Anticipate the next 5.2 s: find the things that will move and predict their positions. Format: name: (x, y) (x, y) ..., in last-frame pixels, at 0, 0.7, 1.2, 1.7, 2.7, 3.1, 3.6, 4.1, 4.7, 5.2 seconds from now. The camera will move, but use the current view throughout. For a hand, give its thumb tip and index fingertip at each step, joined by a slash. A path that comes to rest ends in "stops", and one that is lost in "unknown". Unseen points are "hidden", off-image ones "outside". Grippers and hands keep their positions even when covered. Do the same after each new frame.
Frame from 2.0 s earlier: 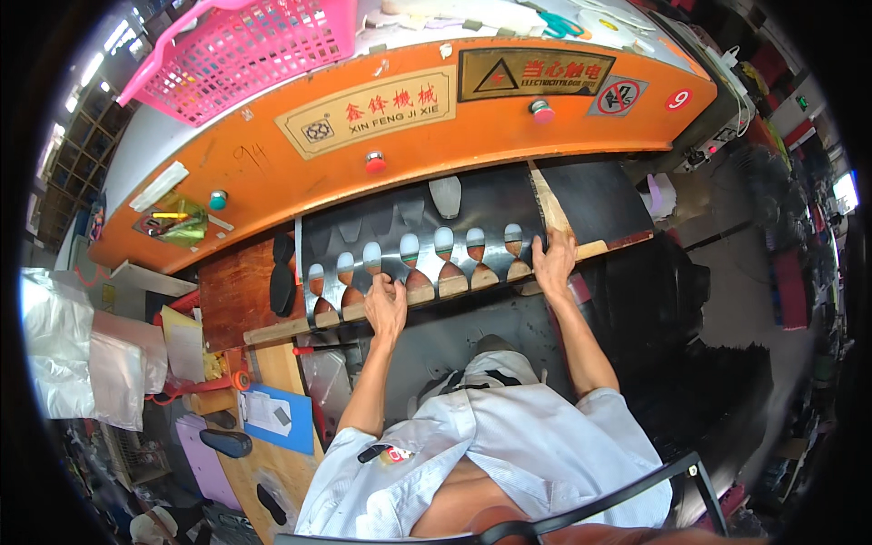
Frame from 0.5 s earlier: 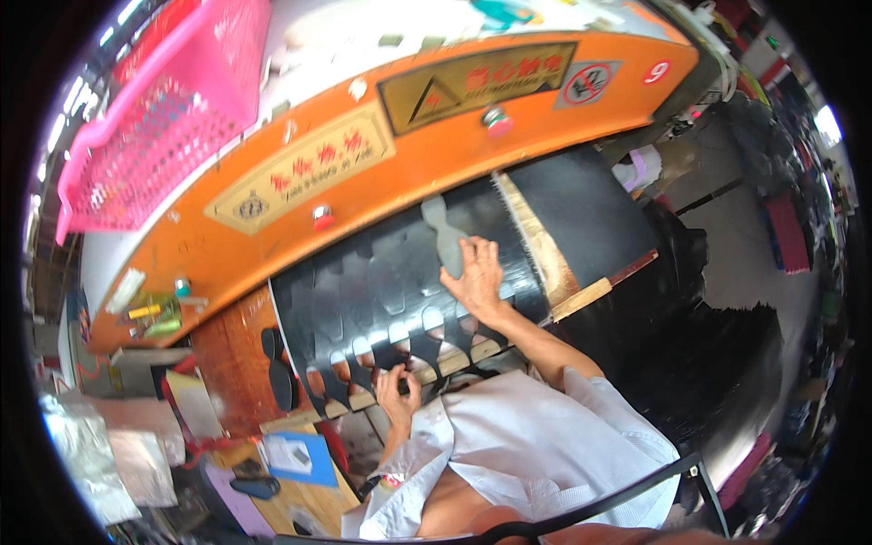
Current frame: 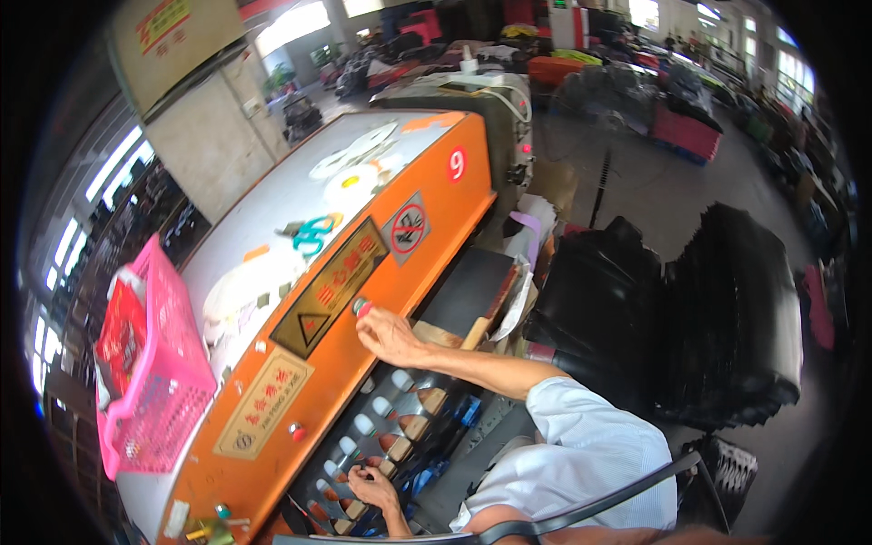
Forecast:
grey sole-shaped cutting die: hidden hidden (376, 383) (411, 412) (404, 383) hidden hidden hidden (430, 396) (466, 407)
glossy black rubber sheet with sole cutouts: (375, 436) (361, 414) (376, 437) (398, 458) (394, 461) (376, 434) (357, 421) (361, 431) (406, 461) (406, 461)
reddish wooden sliding press table: (388, 402) (377, 387) (390, 419) (410, 447) (415, 436) (392, 404) (372, 396) (373, 405) (431, 457) (431, 457)
left hand: (366, 471)/(359, 470) (342, 459)/(338, 458) (393, 483)/(383, 480) (423, 435)/(401, 423) (427, 500)/(418, 498) (374, 462)/(371, 464) (347, 443)/(345, 448) (367, 446)/(365, 452) (435, 459)/(418, 450) (478, 439)/(451, 427)
right hand: (363, 337)/(365, 330) (410, 371)/(414, 362) (454, 388)/(455, 372) (429, 434)/(428, 405) (412, 401)/(412, 370) (358, 330)/(362, 329) (406, 370)/(412, 358) (424, 371)/(429, 364) (454, 419)/(452, 386) (488, 413)/(486, 401)

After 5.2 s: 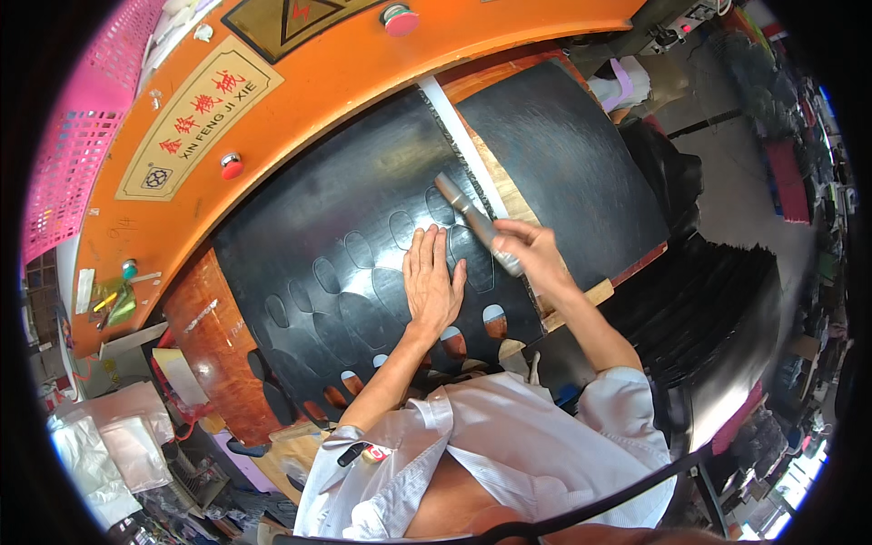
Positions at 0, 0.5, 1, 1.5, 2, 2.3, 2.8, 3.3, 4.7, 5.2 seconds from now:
grey sole-shaped cutting die: (476, 222) (540, 203) (536, 197) (536, 197) (534, 185) (513, 174) (260, 263) (254, 271) (245, 225) hidden
glossy black rubber sheet with sole cutouts: (368, 252) (368, 252) (371, 253) (373, 268) (366, 269) (368, 265) (368, 265) (368, 265) (342, 228) (338, 215)
reddish wooden sliding press table: (395, 243) (395, 243) (395, 243) (395, 243) (395, 243) (395, 243) (395, 243) (395, 243) (347, 222) (337, 213)
left hand: (460, 264)/(440, 231) (464, 277)/(447, 237) (489, 301)/(489, 256) (490, 298)/(487, 255) (279, 317)/(254, 308) (282, 317)/(258, 307) (277, 332)/(267, 312) (279, 335)/(268, 317) (268, 327)/(273, 326) (241, 302)/(254, 307)
right hand: (494, 244)/(497, 225) (541, 256)/(555, 241) (517, 287)/(516, 294) (529, 279)/(524, 281) (543, 211)/(563, 184) (520, 201)/(537, 182) (289, 285)/(290, 247) (277, 291)/(274, 256) (474, 39)/(474, 44) (520, 95)/(520, 99)

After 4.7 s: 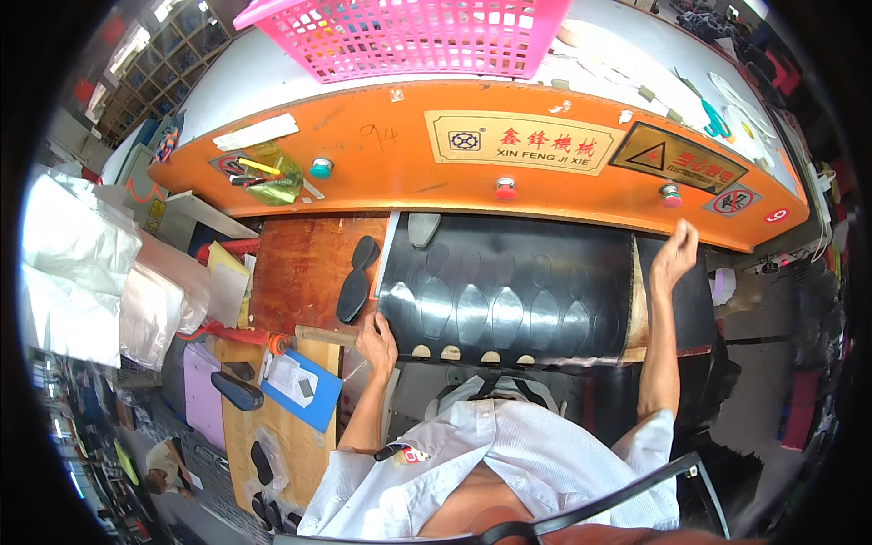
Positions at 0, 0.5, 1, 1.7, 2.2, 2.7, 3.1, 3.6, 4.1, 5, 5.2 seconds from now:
grey sole-shaped cutting die: (424, 222) hidden hidden (418, 263) (463, 274) (454, 251) (456, 218) hidden hidden (478, 288) (484, 289)
glossy black rubber sheet with sole cutouts: (504, 283) (507, 272) (508, 280) (491, 327) (491, 327) (499, 311) (503, 283) (510, 265) (508, 276) (501, 339) (501, 339)
reddish wooden sliding press table: (493, 279) (496, 268) (497, 272) (478, 321) (478, 321) (489, 307) (492, 276) (502, 257) (498, 269) (490, 327) (490, 327)
left hand: (378, 314)/(379, 315) (373, 277)/(375, 289) (380, 282)/(380, 281) (398, 280)/(398, 261) (412, 306)/(407, 282) (370, 351)/(363, 339) (382, 295)/(381, 294) (379, 260)/(379, 262) (383, 270)/(381, 268) (435, 308)/(427, 281) (434, 307)/(424, 281)
right hand: (679, 223)/(674, 224) (674, 269)/(670, 270) (640, 302)/(636, 310) (403, 302)/(427, 270) (450, 312)/(475, 280) (514, 283)/(522, 274) (670, 199)/(670, 202) (631, 283)/(631, 291) (624, 297)/(625, 306) (472, 317)/(490, 294) (479, 329)/(502, 299)

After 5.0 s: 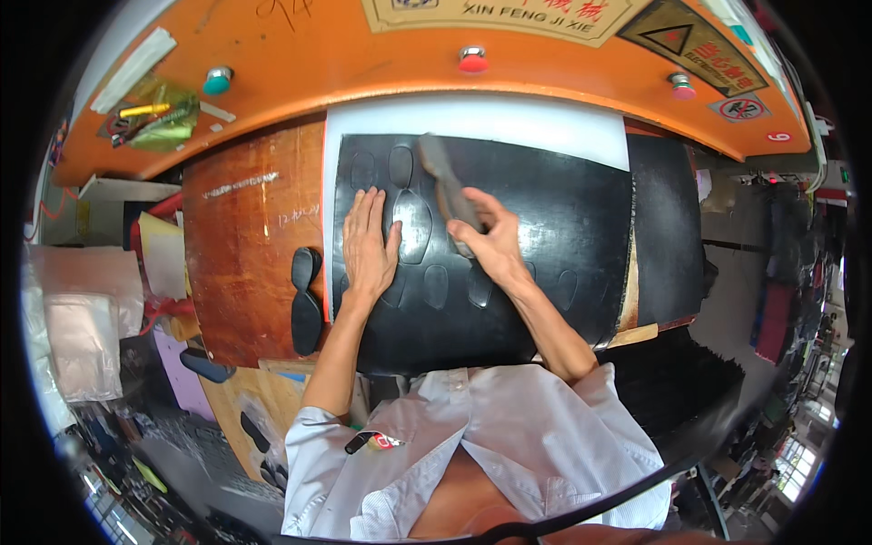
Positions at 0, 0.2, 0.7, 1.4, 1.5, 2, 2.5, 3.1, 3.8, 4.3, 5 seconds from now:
grey sole-shaped cutting die: (450, 193) (458, 195) (454, 151) (454, 151) (454, 151) (454, 151) (454, 151) (507, 185) (496, 147) hidden hidden
glossy black rubber sheet with sole cutouts: (484, 252) (484, 252) (482, 215) (485, 161) (495, 157) (498, 176) (496, 235) (496, 235) (490, 206) (494, 172) (512, 179)
reddish wooden sliding press table: (469, 238) (469, 238) (468, 211) (471, 154) (481, 150) (481, 167) (479, 225) (479, 225) (475, 203) (478, 164) (494, 165)
left hand: (396, 222)/(380, 192) (394, 222)/(377, 191) (329, 289)/(317, 278) (313, 178)/(317, 180) (312, 177)/(317, 181) (316, 178)/(315, 178) (362, 240)/(346, 216) (420, 229)/(417, 196) (323, 288)/(314, 280) (312, 197)/(313, 197) (312, 175)/(310, 174)
right hand: (444, 228)/(461, 197) (453, 242)/(478, 202) (496, 184)/(509, 169) (651, 145)/(648, 145) (636, 164)/(635, 165) (615, 178)/(610, 188) (545, 198)/(574, 182) (500, 235)/(514, 194) (571, 170)/(574, 164) (650, 104)/(652, 104) (614, 183)/(610, 190)

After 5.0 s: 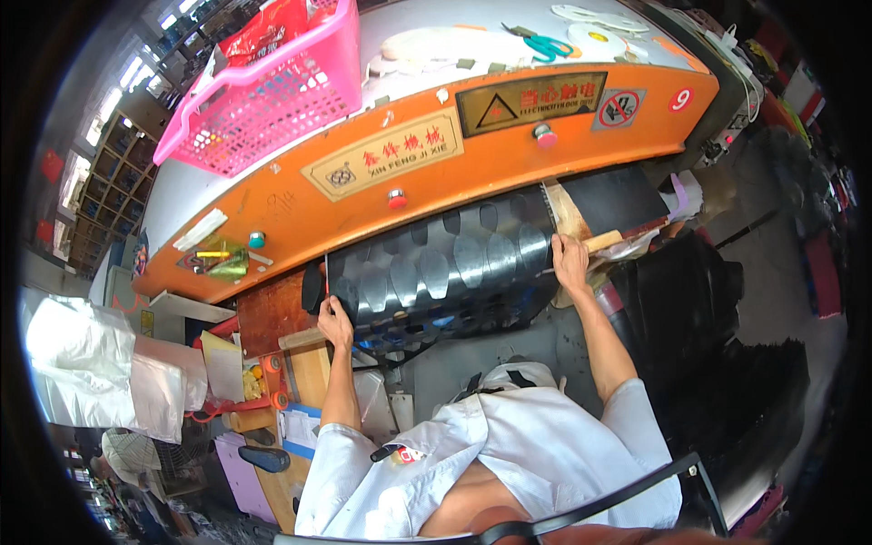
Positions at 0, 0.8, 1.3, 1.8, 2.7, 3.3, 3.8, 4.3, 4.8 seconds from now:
grey sole-shaped cutting die: hidden (443, 262) (501, 268) (478, 254) (477, 223) (477, 202) (470, 250) (520, 273) (515, 264)
glossy black rubber sheet with sole cutouts: (444, 266) (447, 298) (447, 298) (447, 298) (448, 252) (440, 277) (450, 296) stops
reddish wooden sliding press table: (433, 260) (440, 292) (440, 292) (440, 292) (438, 251) (433, 271) (446, 294) stops
left hand: (332, 297)/(331, 298) (445, 285)/(425, 264) unknown
right hand: (555, 237)/(558, 245) (449, 287)/(457, 256) (503, 290)/(509, 263) (486, 276)/(491, 248) (555, 223)/(560, 217) (549, 245)/(555, 245) (479, 275)/(489, 247) (514, 274)/(521, 265) (523, 275)/(530, 249)

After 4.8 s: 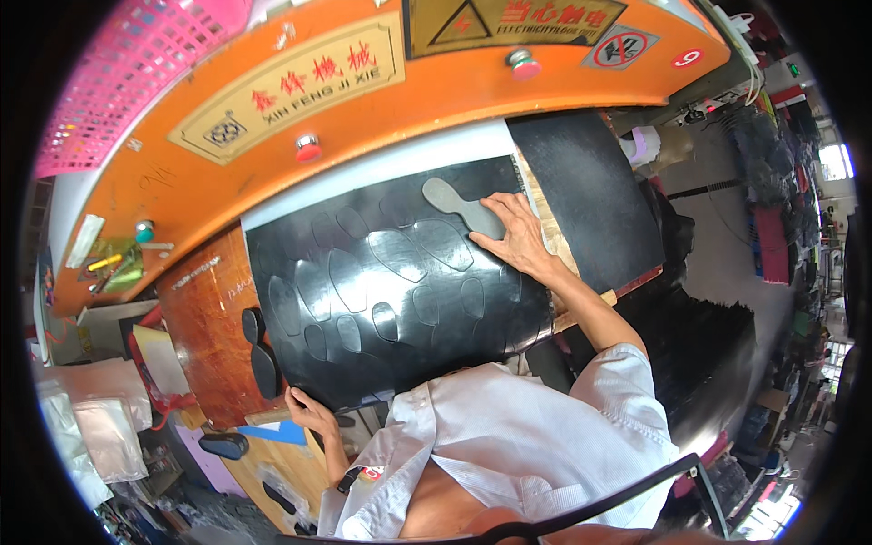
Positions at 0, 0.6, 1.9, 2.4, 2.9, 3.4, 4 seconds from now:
grey sole-shaped cutting die: (465, 210) (468, 137) (467, 180) (463, 248) (450, 230) (560, 221) (570, 233)
glossy black rubber sheet with sole cutouts: (401, 279) (385, 241) (400, 271) (458, 313) (458, 313) (458, 313) (462, 306)
reddish wooden sliding press table: (391, 266) (371, 230) (389, 256) (421, 261) stops
left hand: (293, 389)/(291, 385) (256, 294)/(255, 292) (282, 354)/(277, 348) (313, 340)/(303, 336) (316, 330)/(306, 325) (293, 395)/(285, 391) (306, 345)/(301, 342)
right hand: (479, 233)/(489, 202) (518, 72)/(523, 81) (526, 242)/(544, 225) (476, 279)/(491, 239) (469, 265)/(480, 228) (564, 248)/(584, 234) (537, 328)/(548, 344)

